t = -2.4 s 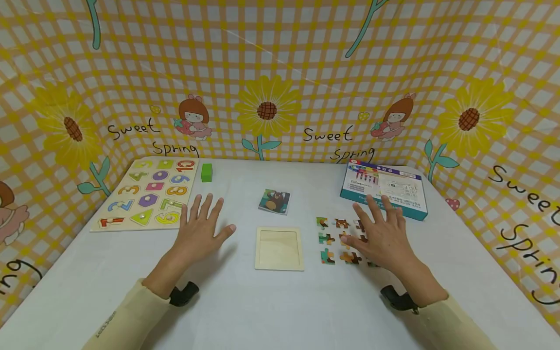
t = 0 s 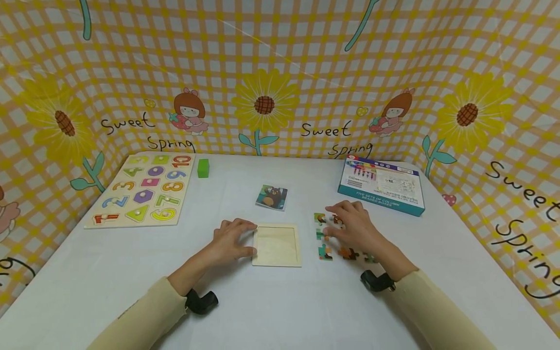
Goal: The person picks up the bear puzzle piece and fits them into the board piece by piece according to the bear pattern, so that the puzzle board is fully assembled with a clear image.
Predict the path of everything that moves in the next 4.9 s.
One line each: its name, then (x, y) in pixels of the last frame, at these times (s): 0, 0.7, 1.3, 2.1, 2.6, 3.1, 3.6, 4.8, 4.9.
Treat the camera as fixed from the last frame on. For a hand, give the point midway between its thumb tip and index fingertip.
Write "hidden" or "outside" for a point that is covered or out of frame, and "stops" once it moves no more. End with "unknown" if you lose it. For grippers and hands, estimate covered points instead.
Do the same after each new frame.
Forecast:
green corner puzzle piece: (319, 218) (319, 218) (319, 218) (319, 217) (320, 217) (320, 218) (320, 218) (301, 218) (296, 220)
right hand: (339, 218) (337, 214) (336, 212) (336, 217) (337, 218) (337, 219) (337, 219) (319, 218) (315, 221)

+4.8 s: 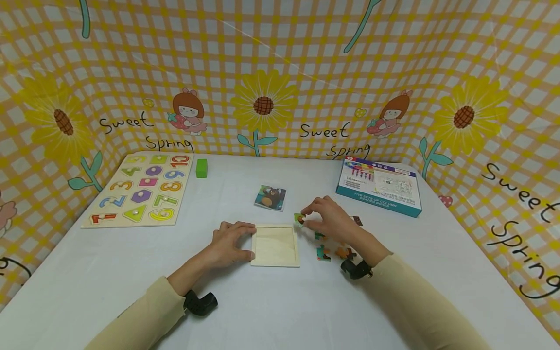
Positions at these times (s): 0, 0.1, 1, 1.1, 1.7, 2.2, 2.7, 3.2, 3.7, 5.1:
green corner puzzle piece: (299, 219) (295, 221) (267, 232) (267, 232) stops
right hand: (317, 219) (314, 221) (286, 232) (285, 232) (281, 232) (281, 233) (281, 232) (282, 229) (303, 216) (352, 217)

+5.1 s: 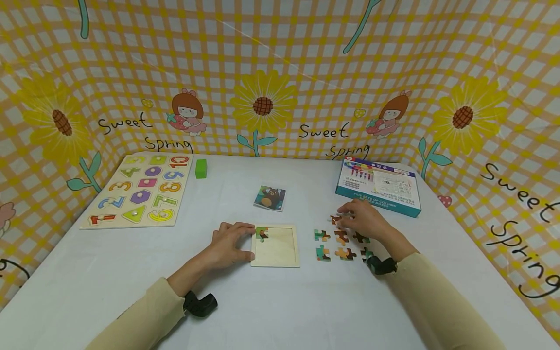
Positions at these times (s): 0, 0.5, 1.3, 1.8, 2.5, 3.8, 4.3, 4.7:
brown bear-face puzzle piece: (336, 220) (336, 220) (336, 220) (335, 218) (318, 214) (278, 230) (273, 231) (272, 233)
right hand: (351, 217) (353, 220) (353, 221) (352, 216) (335, 213) (297, 230) (292, 231) (292, 232)

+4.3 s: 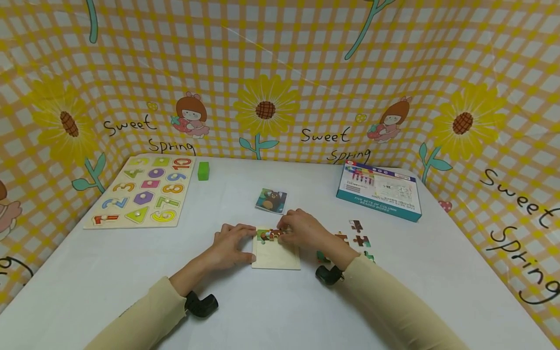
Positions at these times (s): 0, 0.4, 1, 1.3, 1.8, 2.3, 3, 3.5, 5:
left hand: (272, 244) (272, 244) (273, 244) (275, 239) (286, 233) stops
right hand: (293, 234) (293, 234) (293, 235) (293, 235) (293, 234) (293, 234) (293, 236) (293, 235) (347, 220)

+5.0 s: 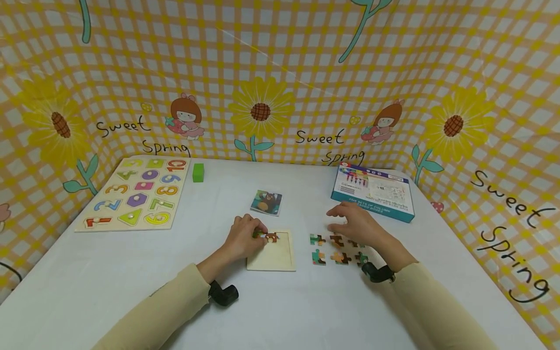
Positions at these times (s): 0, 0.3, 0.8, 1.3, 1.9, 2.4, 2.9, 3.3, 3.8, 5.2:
dark purple corner puzzle piece: hidden hidden (351, 225) (351, 226) (351, 226) (351, 225) (341, 223) (322, 226) (300, 234) (283, 237)
right hand: (341, 221) (356, 220) (365, 223) (366, 224) (368, 226) (367, 224) (358, 221) (338, 225) (317, 234) (300, 237)

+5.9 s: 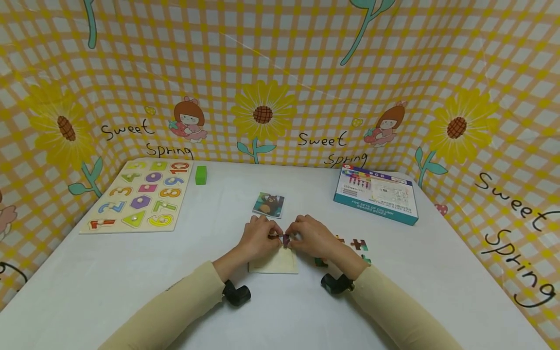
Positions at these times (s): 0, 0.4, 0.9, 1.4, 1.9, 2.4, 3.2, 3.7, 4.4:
left hand: (296, 237) (295, 238) (294, 236) (275, 240) (269, 251) stops
right hand: (302, 239) (303, 239) (303, 238) (302, 239) (302, 238) (303, 238) (326, 232) (334, 240) (335, 241)

